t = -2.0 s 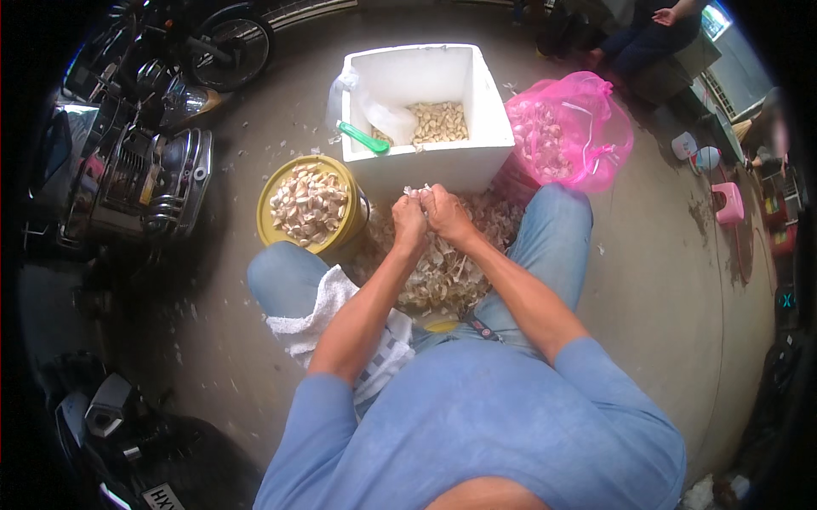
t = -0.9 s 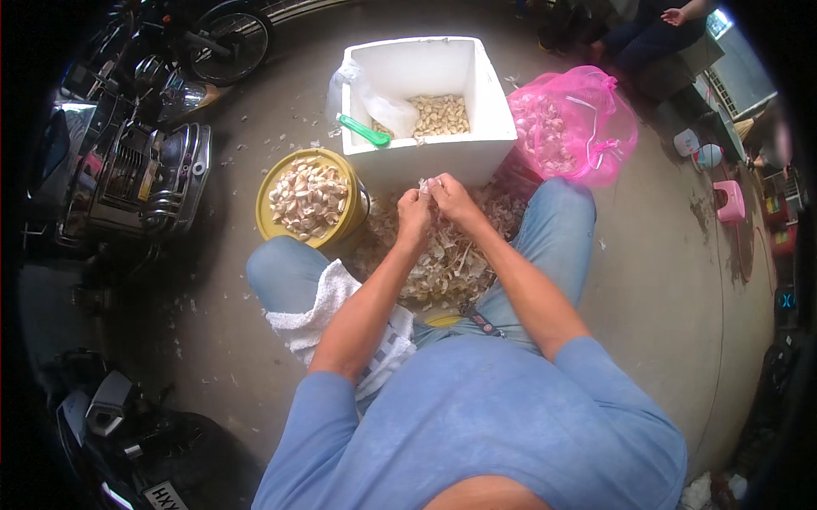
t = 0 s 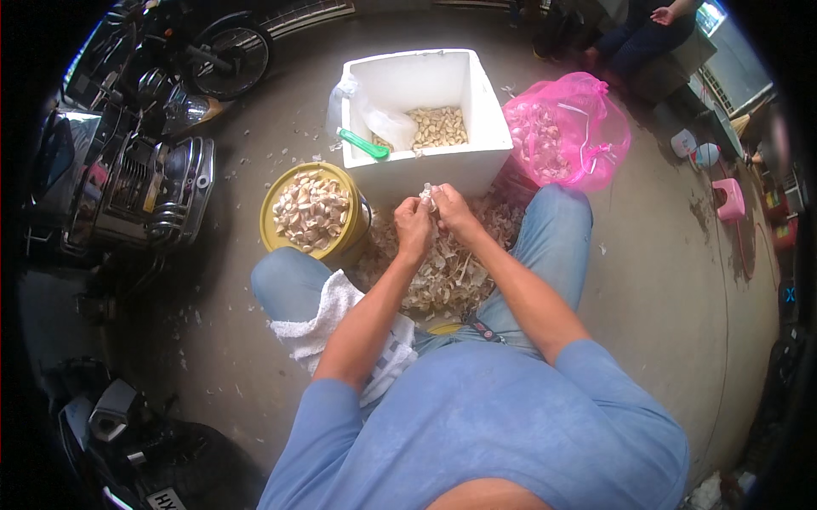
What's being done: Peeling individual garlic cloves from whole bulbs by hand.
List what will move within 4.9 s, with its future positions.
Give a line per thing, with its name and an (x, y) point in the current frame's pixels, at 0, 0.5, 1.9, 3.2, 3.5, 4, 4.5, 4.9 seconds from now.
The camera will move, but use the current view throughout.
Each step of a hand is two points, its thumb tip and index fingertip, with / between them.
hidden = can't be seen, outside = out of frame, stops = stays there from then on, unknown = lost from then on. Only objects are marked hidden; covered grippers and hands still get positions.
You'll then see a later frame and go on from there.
garlic bulb: (429, 196) (429, 192) (426, 204) (415, 208) (420, 211) (422, 199) (422, 204) (430, 201)
left hand: (426, 194)/(432, 204) (419, 187)/(437, 199) (412, 187)/(430, 200) (405, 191)/(412, 203) (408, 198)/(418, 206) (414, 188)/(424, 195) (420, 196)/(422, 199) (425, 192)/(429, 194)
right hand: (433, 186)/(429, 195) (426, 193)/(431, 198) (428, 186)/(431, 199) (416, 194)/(421, 207) (420, 198)/(425, 205) (422, 179)/(423, 189) (426, 186)/(421, 204) (433, 179)/(425, 196)

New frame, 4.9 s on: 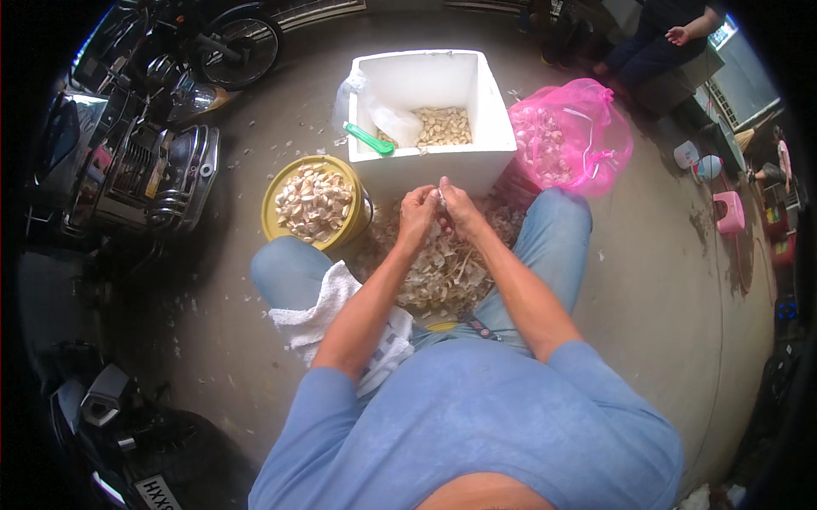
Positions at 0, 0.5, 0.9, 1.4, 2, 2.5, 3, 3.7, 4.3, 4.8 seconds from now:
garlic bulb: (438, 198) (437, 196) (436, 194) (423, 191) (412, 194) (421, 186) (420, 193) (426, 197) (372, 161) (316, 165)
left hand: (433, 188)/(437, 191) (433, 189)/(435, 196) (436, 186)/(443, 195) (418, 180)/(427, 197) (398, 184)/(419, 186) (415, 172)/(428, 194) (408, 177)/(422, 194) (416, 173)/(431, 191) (360, 154)/(376, 167) (303, 165)/(302, 172)
right hand: (442, 177)/(433, 193) (444, 175)/(433, 193) (447, 174)/(431, 186) (426, 183)/(431, 192) (418, 185)/(427, 194) (429, 176)/(428, 187) (423, 183)/(429, 195) (425, 186)/(431, 189) (368, 158)/(375, 167) (316, 168)/(323, 169)

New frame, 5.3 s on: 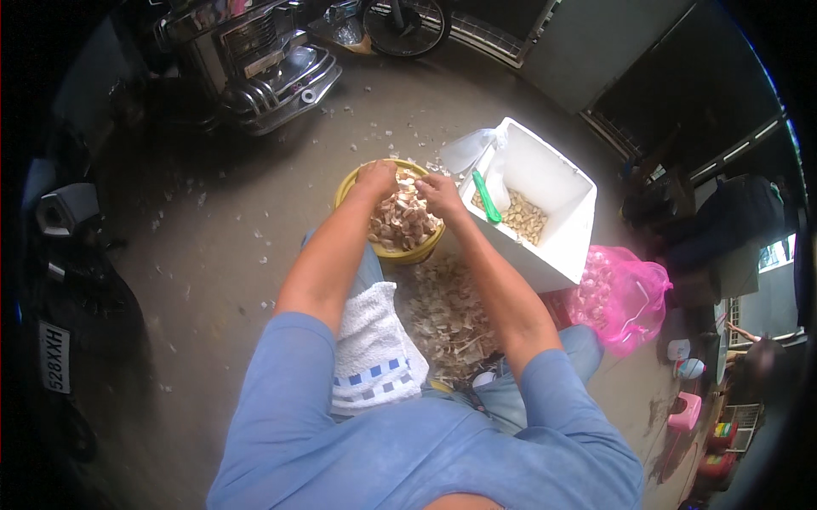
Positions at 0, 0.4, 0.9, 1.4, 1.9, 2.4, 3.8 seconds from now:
garlic bulb: (419, 185) (466, 238) (490, 273) (492, 269) (499, 271) (500, 262) (515, 266)
left hand: (390, 175)/(389, 176) (474, 227)/(460, 231) (490, 272)/(491, 276) (494, 261)/(492, 271) (499, 261)/(497, 271) (497, 252)/(497, 263) (514, 259)/(509, 266)
right hand: (414, 181)/(416, 182) (476, 230)/(468, 225) (499, 267)/(493, 271) (500, 263)/(496, 270) (508, 262)/(500, 270) (509, 263)/(503, 268) (521, 257)/(509, 268)

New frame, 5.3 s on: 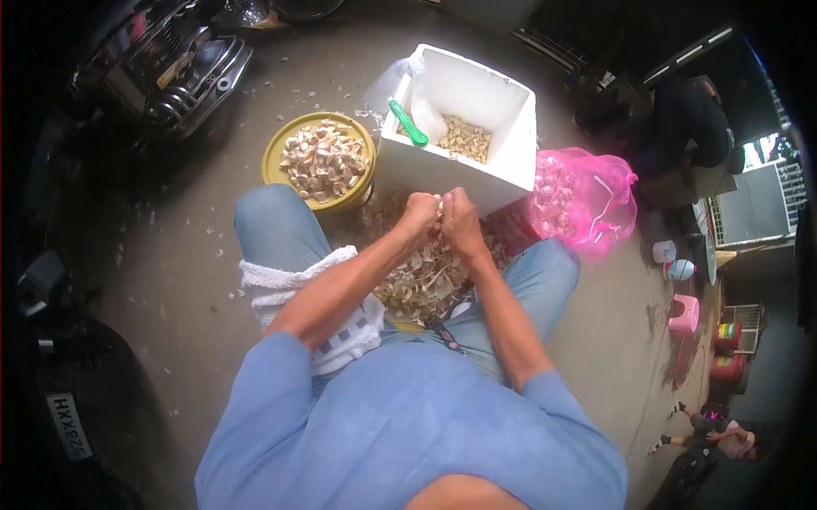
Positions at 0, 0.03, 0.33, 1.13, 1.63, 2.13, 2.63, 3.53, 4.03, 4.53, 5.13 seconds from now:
garlic bulb: (439, 204) (443, 206) (450, 194) (444, 199) (460, 191) (457, 186) (452, 187) (462, 189) (457, 187) (457, 191) (449, 176)
left hand: (444, 192)/(448, 206) (444, 192)/(448, 206) (451, 188)/(449, 206) (445, 189)/(443, 206) (454, 180)/(460, 192) (455, 177)/(457, 193) (449, 177)/(454, 190) (461, 185)/(460, 191) (460, 184)/(451, 197) (452, 188)/(444, 196) (451, 180)/(448, 185)
right hand: (450, 190)/(451, 202) (449, 190)/(449, 203) (456, 186)/(455, 195) (453, 194)/(446, 203) (472, 183)/(455, 185) (458, 183)/(457, 191) (450, 180)/(458, 193) (471, 180)/(459, 183) (468, 179)/(461, 185) (464, 183)/(462, 188) (452, 180)/(447, 176)

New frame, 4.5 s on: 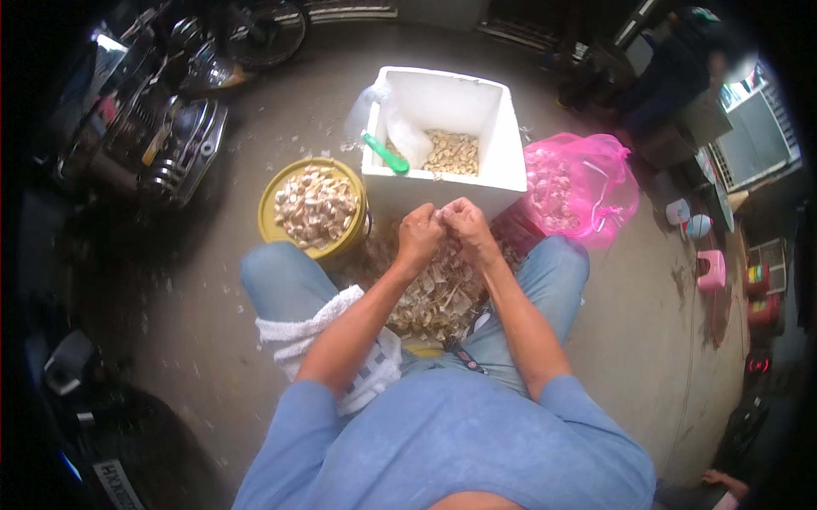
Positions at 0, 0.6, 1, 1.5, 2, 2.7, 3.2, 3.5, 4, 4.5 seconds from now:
garlic bulb: (439, 214) (428, 201) (439, 204) (445, 196) (444, 211) (436, 218) (431, 218) (429, 212) (422, 210) (422, 205)
left hand: (434, 212)/(429, 221) (430, 205)/(430, 209) (443, 200)/(451, 205) (442, 194)/(443, 192) (446, 208)/(444, 221) (437, 211)/(433, 224) (424, 208)/(422, 225) (425, 200)/(428, 214) (417, 199)/(414, 219) (417, 195)/(421, 205)
right hand: (443, 205)/(444, 210) (432, 204)/(427, 202) (443, 217)/(440, 210) (452, 207)/(451, 201) (445, 215)/(447, 213) (440, 220)/(442, 224) (437, 216)/(438, 231) (430, 208)/(431, 217) (423, 216)/(426, 225) (431, 196)/(430, 200)

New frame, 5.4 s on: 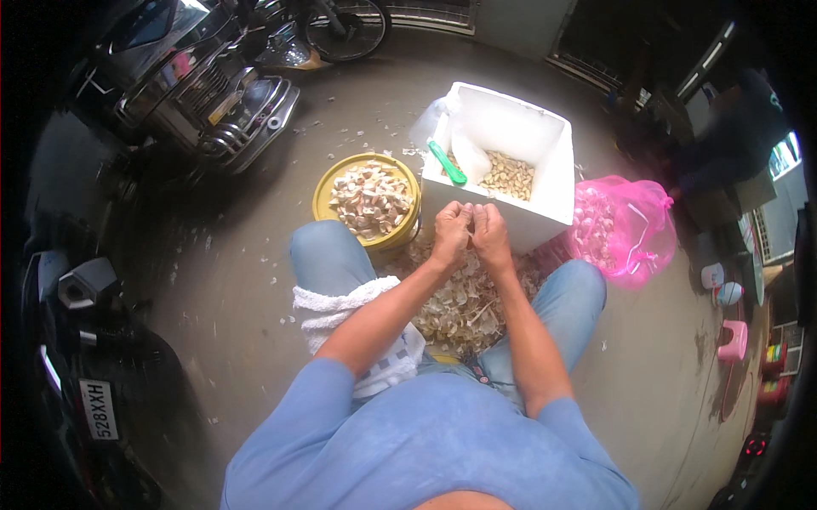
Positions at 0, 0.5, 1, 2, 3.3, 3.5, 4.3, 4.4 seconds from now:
garlic bulb: (471, 213) (462, 223) (473, 212) (483, 214) stops
left hand: (469, 202)/(469, 218) (461, 217)/(468, 224) (468, 202)/(472, 211) (478, 211)/(477, 222) (491, 204)/(487, 220) (491, 206)/(486, 221) (476, 202)/(480, 215) (476, 203)/(482, 218)
right hand: (475, 204)/(476, 219) (466, 217)/(471, 232) (484, 208)/(476, 221) (488, 211)/(484, 214) (492, 213)/(486, 208) (493, 213)/(489, 211) (486, 211)/(484, 220) (487, 213)/(485, 222)

